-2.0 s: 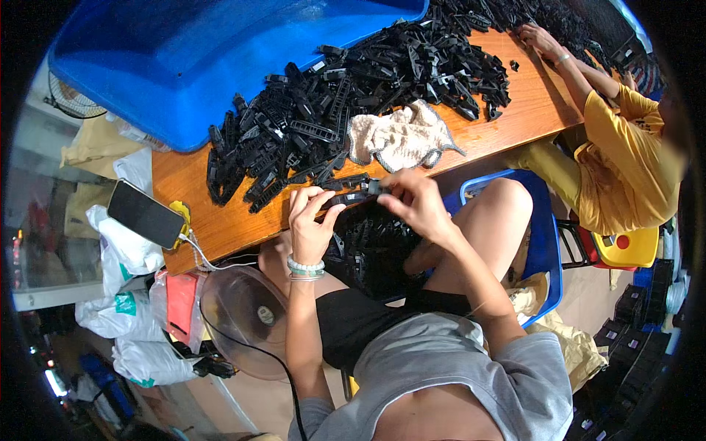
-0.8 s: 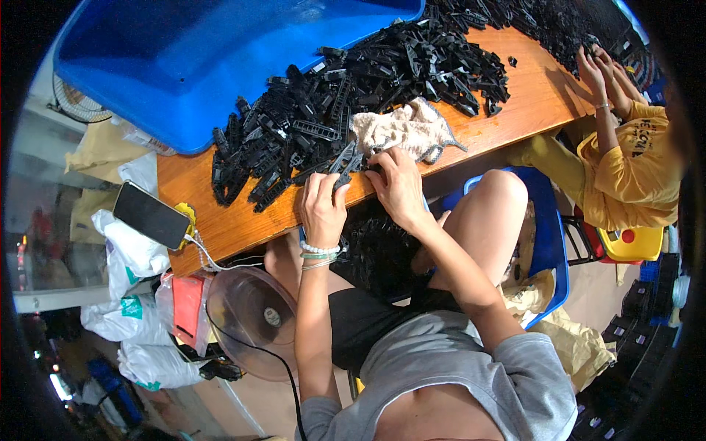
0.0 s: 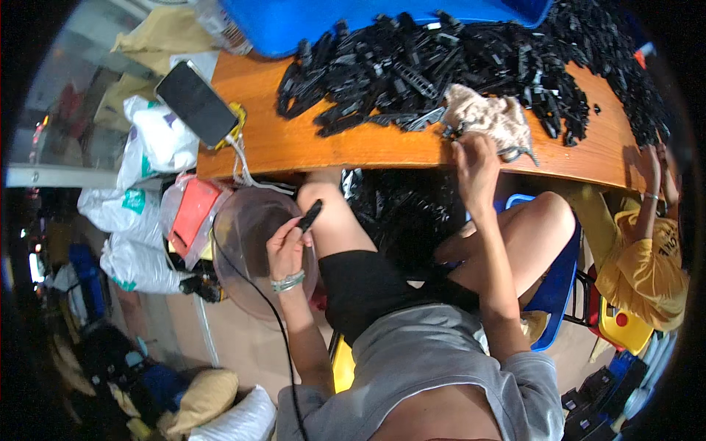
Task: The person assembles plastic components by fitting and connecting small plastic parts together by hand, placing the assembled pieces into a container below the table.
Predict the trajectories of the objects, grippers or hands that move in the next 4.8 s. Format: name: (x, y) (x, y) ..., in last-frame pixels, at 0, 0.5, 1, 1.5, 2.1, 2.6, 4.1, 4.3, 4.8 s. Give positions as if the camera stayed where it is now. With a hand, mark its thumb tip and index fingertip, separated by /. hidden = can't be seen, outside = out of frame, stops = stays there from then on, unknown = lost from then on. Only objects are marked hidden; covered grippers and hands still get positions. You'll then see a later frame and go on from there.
long black plastic part: (310, 216) (421, 157) (417, 157) hidden hidden hidden hidden hidden hidden
small black plastic clip: (451, 133) (442, 154) (430, 158) hidden hidden hidden hidden hidden hidden
long black plastic part: hidden hidden hidden hidden (413, 151) (258, 236) (427, 156) stops
small black plastic clip: hidden hidden hidden hidden hidden hidden (455, 139) (446, 154) (446, 159)
left hand: (295, 229)/(297, 215) (411, 160)/(413, 148) (411, 163)/(414, 148) (425, 128)/(416, 123) (406, 164)/(399, 138) (264, 238)/(255, 231) (418, 158)/(418, 144) stops
right hand: (456, 145)/(463, 141) (445, 158)/(441, 145) (435, 169)/(435, 151) (469, 130)/(467, 123) (464, 149)/(466, 141) (468, 145)/(467, 135) (450, 144)/(454, 126) (451, 165)/(451, 148) (454, 170)/(453, 153)

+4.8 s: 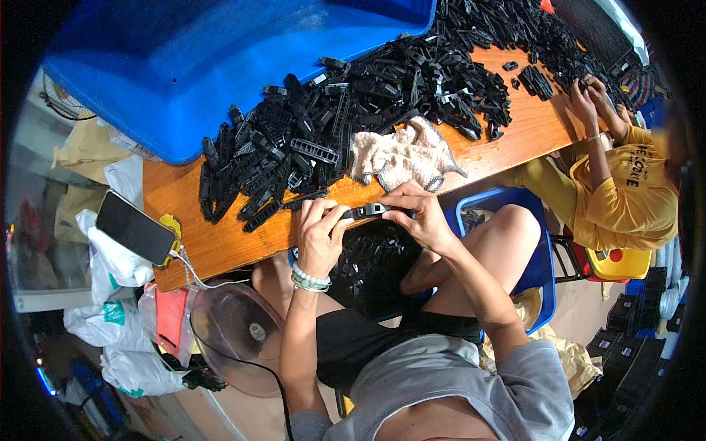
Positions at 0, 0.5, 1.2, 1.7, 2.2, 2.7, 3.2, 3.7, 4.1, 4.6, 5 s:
long black plastic part: (307, 198) (307, 198) (323, 203) (338, 209) (336, 210) (339, 213) hidden hidden hidden hidden hidden
small black plastic clip: hidden hidden hidden hidden (371, 167) (358, 208) hidden hidden hidden hidden hidden
long black plastic part: hidden hidden hidden hidden hidden hidden hidden hidden (270, 264) (259, 334) (254, 284)
left hand: (346, 219)/(344, 209) (333, 219)/(324, 204) (319, 212)/(313, 204) (331, 215)/(322, 205) (329, 218)/(322, 205) (328, 220)/(324, 208) (336, 215)/(327, 203) (320, 177)/(319, 160) (276, 273)/(261, 261) (264, 340)/(259, 338) (257, 287)/(238, 278)
right hand: (386, 216)/(379, 200) (380, 233)/(376, 220) (392, 113)/(381, 99) (395, 143)/(397, 137) (385, 169)/(375, 155) (368, 212)/(361, 198) (364, 233)/(360, 222) (399, 109)/(389, 99) (406, 125)/(401, 111) (404, 122)/(398, 111) (432, 151)/(431, 143)

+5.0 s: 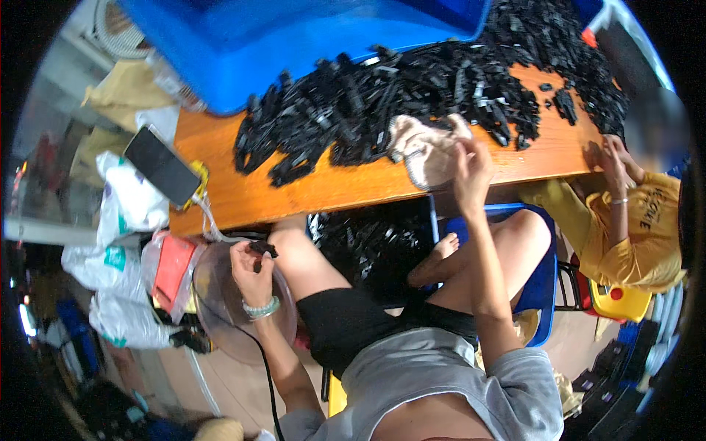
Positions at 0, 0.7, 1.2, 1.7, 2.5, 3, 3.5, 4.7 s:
long black plastic part: (263, 249) (359, 193) (375, 193) (370, 193) hidden hidden hidden hidden
small black plastic clip: hidden hidden (399, 189) (384, 192) hidden hidden hidden hidden
long black plastic part: hidden hidden hidden hidden hidden (364, 171) (350, 182) (284, 242)
small black plastic clip: hidden hidden hidden hidden (486, 138) (428, 158) (412, 162) (416, 159)
left hand: (265, 254)/(248, 241) (353, 197)/(347, 187) (363, 198)/(359, 186) (375, 200)/(366, 188) (346, 144)/(350, 137) (350, 181)/(346, 169) (342, 190)/(336, 179) (282, 249)/(273, 230)
right hand: (456, 146)/(456, 139) (473, 125)/(478, 116) (401, 198)/(399, 186) (397, 200)/(391, 185) (484, 141)/(488, 131) (428, 166)/(426, 149) (417, 166)/(417, 154) (423, 166)/(421, 154)

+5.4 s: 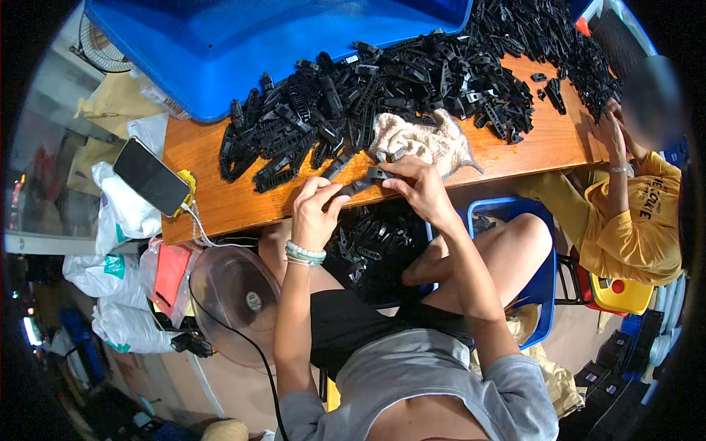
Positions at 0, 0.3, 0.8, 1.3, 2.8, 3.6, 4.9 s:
cream cloth rag: (422, 141) (422, 141) (422, 141) (422, 141) (396, 158) (394, 163) (397, 158)
long black plastic part: (338, 165) (338, 165) (338, 165) (357, 179) (333, 185) stops
left hand: (346, 197)/(337, 184) (344, 200)/(340, 187) (344, 197)/(338, 183) (345, 182)/(351, 162) (410, 187)/(418, 166) (411, 195)/(412, 174) (400, 183)/(403, 163)
right hand: (391, 179)/(388, 161) (381, 192)/(375, 178) (374, 218)/(367, 203) (424, 116)/(421, 105) (411, 91)/(422, 86) (486, 61)/(485, 59) (501, 103)/(502, 101)

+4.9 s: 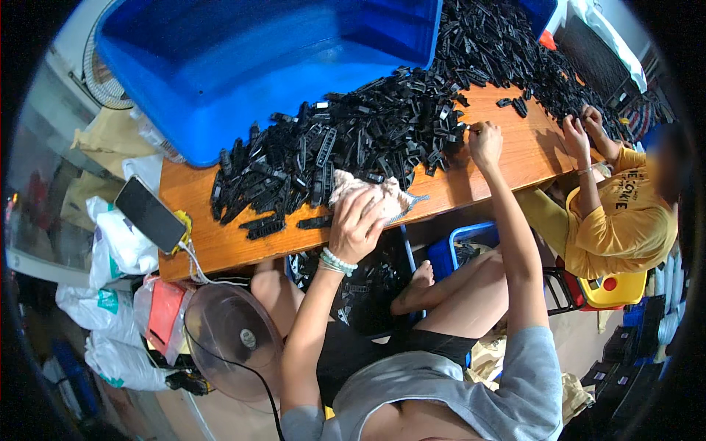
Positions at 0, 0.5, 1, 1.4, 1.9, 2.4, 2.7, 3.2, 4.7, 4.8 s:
long black plastic part: (314, 223) (329, 230) (334, 233) (333, 235) (370, 277) hidden hidden hidden hidden hidden
small black plastic clip: (474, 129) (376, 198) (358, 228) (351, 232) (381, 277) hidden hidden hidden hidden hidden
long black plastic part: (260, 222) (260, 222) (260, 222) (260, 222) (260, 222) (298, 245) (296, 262) hidden (309, 243) (318, 249)
left hand: (377, 218)/(378, 200) (322, 233)/(318, 223) (325, 239)/(320, 227) (328, 240)/(324, 231) (299, 245)/(285, 227) (298, 253)/(288, 240) (300, 269)/(290, 256) (242, 353)/(239, 349) (318, 245)/(312, 232) (318, 247)/(311, 233)
right hand: (468, 132)/(469, 130) (370, 207)/(370, 193) (357, 238)/(354, 220) (357, 240)/(354, 225) (368, 279)/(362, 266) (406, 182)/(396, 168) (399, 176)/(373, 160) (394, 166)/(374, 152) (338, 246)/(334, 234) (339, 250)/(335, 239)

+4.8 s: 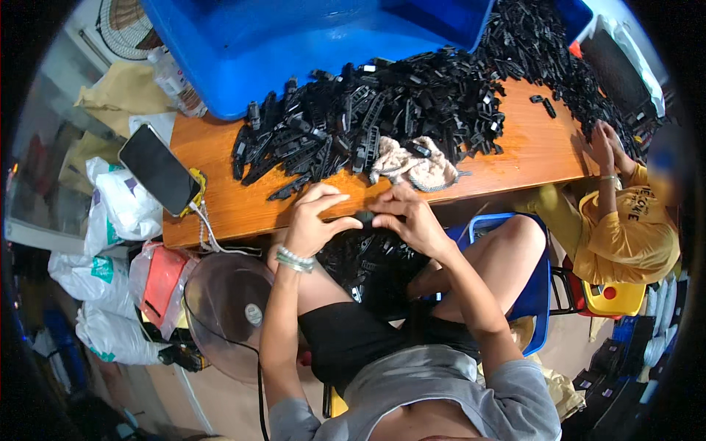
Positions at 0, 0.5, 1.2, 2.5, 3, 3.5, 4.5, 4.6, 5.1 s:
long black plastic part: hidden hidden (378, 164) (356, 209) hidden hidden hidden hidden hidden
small black plastic clip: hidden hidden (435, 124) (367, 207) hidden hidden hidden hidden hidden
long black plastic part: hidden hidden hidden hidden hidden (341, 181) (368, 197) (368, 196) (363, 207)
left hand: (352, 216)/(346, 200) (406, 147)/(407, 142) (368, 170)/(371, 159) (350, 209)/(345, 194) (365, 158)/(354, 149) (345, 180)/(342, 172) (356, 204)/(355, 192) (356, 204)/(355, 192) (345, 217)/(343, 204)
right hand: (375, 221)/(371, 209) (415, 127)/(419, 122) (436, 131)/(435, 116) (377, 211)/(374, 200) (436, 125)/(434, 116) (432, 120)/(426, 108) (406, 182)/(408, 164) (407, 180)/(410, 163) (406, 171)/(416, 167)

